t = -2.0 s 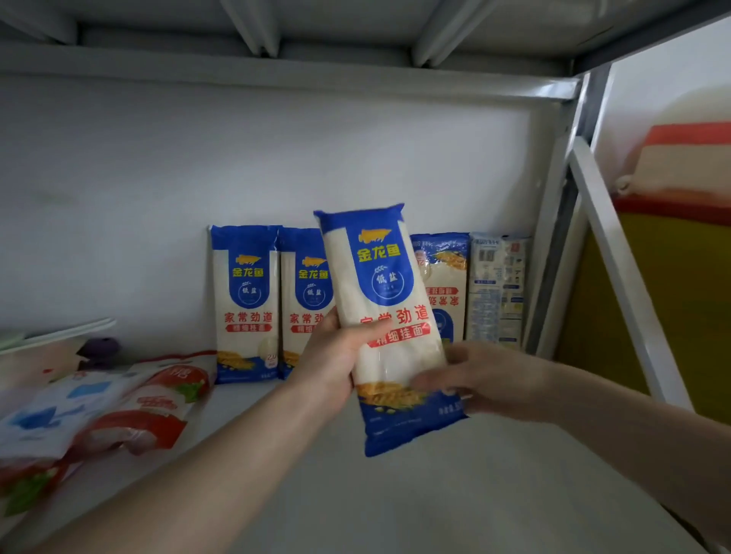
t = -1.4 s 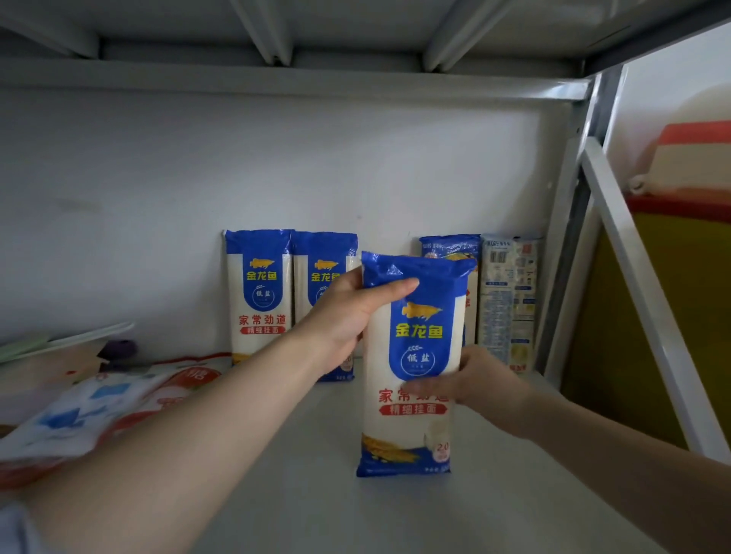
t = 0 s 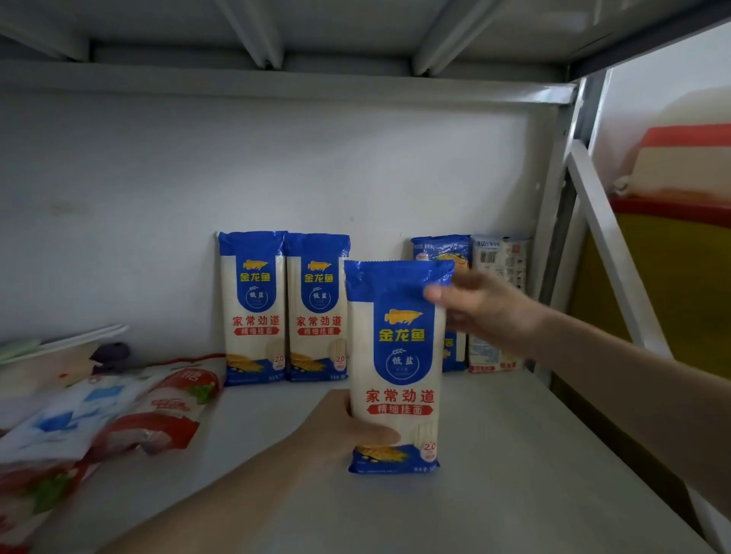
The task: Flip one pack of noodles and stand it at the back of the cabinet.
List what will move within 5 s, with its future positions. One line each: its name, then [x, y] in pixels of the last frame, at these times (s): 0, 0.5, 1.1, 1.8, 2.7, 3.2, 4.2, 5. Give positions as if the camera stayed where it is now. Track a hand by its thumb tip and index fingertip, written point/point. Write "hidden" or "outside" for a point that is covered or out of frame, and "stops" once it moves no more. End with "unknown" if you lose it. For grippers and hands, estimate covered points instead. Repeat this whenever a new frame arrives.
blue and white noodle pack: [396, 366] [393, 363] [403, 356] [390, 353] [402, 325] [406, 316] [384, 305] [381, 304]
left hand: [401, 443]/[400, 405] [389, 462]/[393, 416] [392, 373]/[388, 348] [396, 241]/[397, 242] [393, 382]/[389, 350] [400, 389]/[396, 369] [374, 348]/[367, 336] [368, 355]/[364, 342]
right hand: [426, 293]/[409, 287] [405, 460]/[396, 419] [411, 385]/[407, 365] [431, 240]/[424, 245] [413, 220]/[414, 233] [416, 416]/[405, 386] [392, 372]/[392, 359] [388, 365]/[394, 354]

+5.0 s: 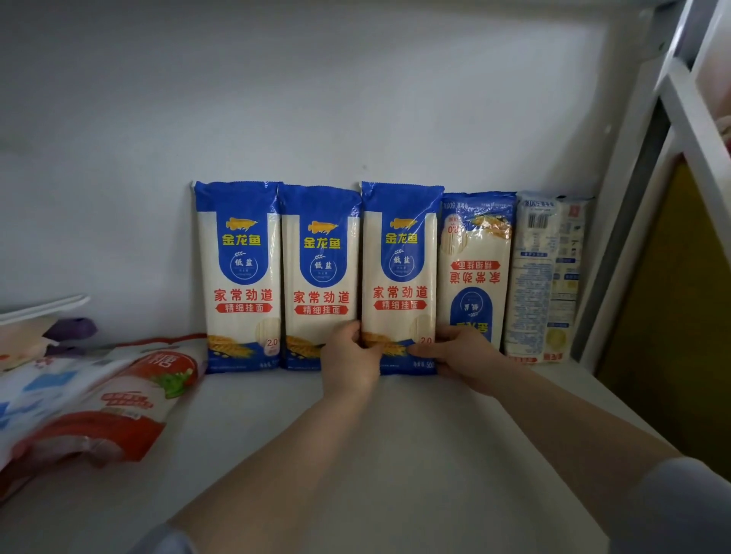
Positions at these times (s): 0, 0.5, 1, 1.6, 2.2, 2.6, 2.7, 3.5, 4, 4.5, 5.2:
blue and white noodle pack: [321, 278] [321, 278] [321, 278] [321, 278] [321, 278] [321, 278] [315, 278] [320, 279] [313, 262] [270, 337] [266, 406]
left hand: [381, 340]/[377, 325] [358, 363]/[361, 355] [361, 362]/[359, 343] [361, 359]/[354, 342] [363, 360]/[354, 342] [357, 366]/[367, 364] [356, 362]/[363, 356] [358, 358]/[354, 340] [338, 372]/[332, 355] [329, 451]/[314, 387] [321, 460]/[296, 400]
right hand: [406, 353]/[412, 339] [437, 359]/[436, 345] [429, 367]/[428, 348] [429, 362]/[430, 345] [428, 360]/[431, 346] [400, 250]/[411, 252] [346, 196]/[352, 184] [320, 200]/[322, 201] [318, 156]/[318, 160] [253, 103]/[270, 104] outside/[283, 486]

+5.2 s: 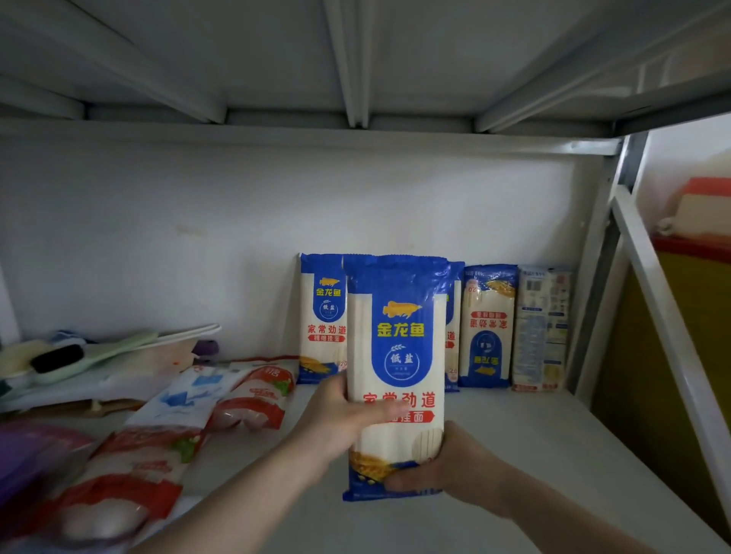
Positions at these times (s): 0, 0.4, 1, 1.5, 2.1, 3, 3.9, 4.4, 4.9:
blue and white noodle pack: [396, 377] [399, 376] [397, 408] [399, 409] [395, 403] [397, 333] [421, 365] [428, 359] [408, 327]
left hand: [410, 409]/[398, 382] [403, 341]/[401, 328] [393, 307]/[392, 315] [385, 307]/[385, 309] [387, 498]/[386, 451] [385, 228]/[383, 235] [400, 267]/[403, 261] [435, 382]/[420, 344] [422, 389]/[419, 364]
right hand: [384, 488]/[380, 434] [383, 457]/[385, 431] [419, 360]/[405, 345] [429, 310]/[414, 327] [414, 502]/[402, 456] [418, 261]/[404, 259] [454, 266]/[451, 279] [452, 243]/[447, 257] [450, 393]/[430, 366]

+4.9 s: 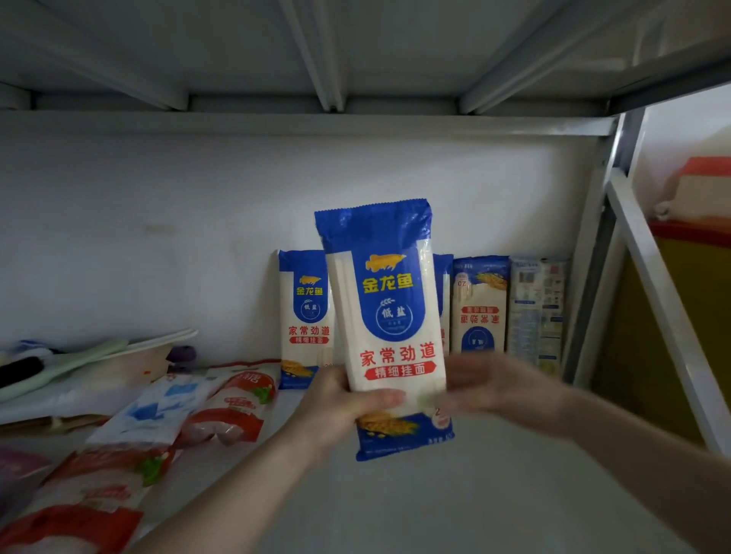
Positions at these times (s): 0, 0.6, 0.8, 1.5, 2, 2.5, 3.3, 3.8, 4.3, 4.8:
blue and white noodle pack: [443, 314] [443, 314] [443, 314] [443, 314] [443, 314] [443, 314] [443, 314] [443, 314] [443, 314] [423, 322]
blue and white noodle pack: [388, 329] [381, 329] [374, 324] [365, 319] stops
left hand: [404, 397]/[401, 369] [375, 437]/[376, 402] [372, 409]/[369, 387] [351, 374]/[350, 365] [346, 375]/[344, 367] [344, 380]/[342, 375] [340, 383]/[336, 367] [337, 387]/[339, 379] [406, 387]/[404, 381] [404, 378]/[402, 368]
right hand: [434, 402]/[413, 371] [394, 429]/[386, 403] [386, 408]/[382, 384] [373, 375]/[378, 361] [375, 373]/[383, 363] [380, 388]/[383, 378] [384, 384]/[385, 378] [389, 389]/[389, 375] [456, 389]/[466, 376] [442, 383]/[452, 378]

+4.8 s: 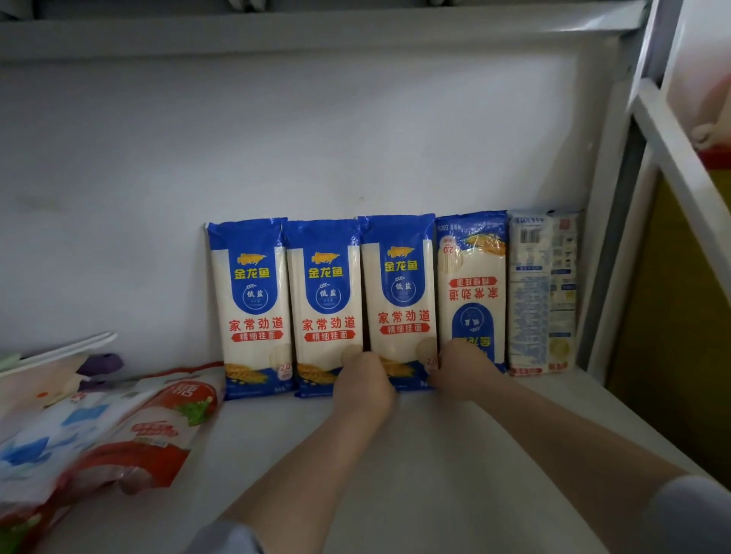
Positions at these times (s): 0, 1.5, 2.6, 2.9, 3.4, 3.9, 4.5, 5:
left hand: [381, 374]/[380, 362] [363, 216]/[357, 211] [344, 210]/[349, 205] [320, 271]/[315, 230] [256, 446]/[263, 403] [226, 371]/[209, 362] [241, 368]/[245, 354] [236, 372]/[247, 357]
right hand: [431, 376]/[443, 369] [427, 382]/[431, 371] [427, 381]/[431, 371] [416, 380]/[427, 351] [334, 445]/[340, 404] [276, 266]/[285, 249] [274, 214]/[274, 208] [272, 209]/[269, 198]

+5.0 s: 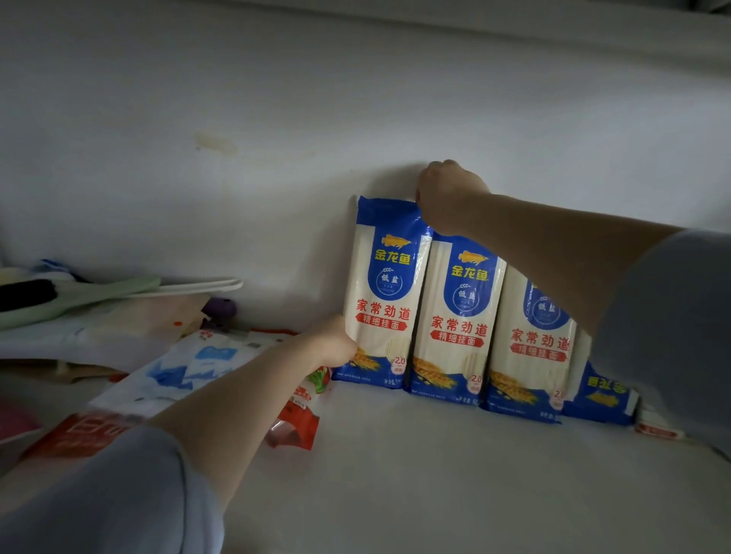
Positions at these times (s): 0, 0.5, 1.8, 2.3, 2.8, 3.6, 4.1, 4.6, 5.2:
blue and white noodle pack: [598, 380] [598, 380] [598, 380] [598, 380] [598, 380] [646, 343] [700, 385] outside [722, 381]
left hand: [353, 349]/[359, 336] [356, 348]/[360, 339] [357, 366]/[346, 341] [503, 481]/[474, 425] [627, 401]/[595, 365] [632, 352]/[618, 303] [644, 428]/[617, 424] [719, 350]/outside outside
right hand: [437, 196]/[431, 184] [437, 197]/[433, 189] [452, 255]/[449, 226] [588, 461]/[566, 402] [713, 393]/[688, 353] [657, 294]/[650, 263] [706, 363]/[695, 327] outside [730, 503]/[695, 455]

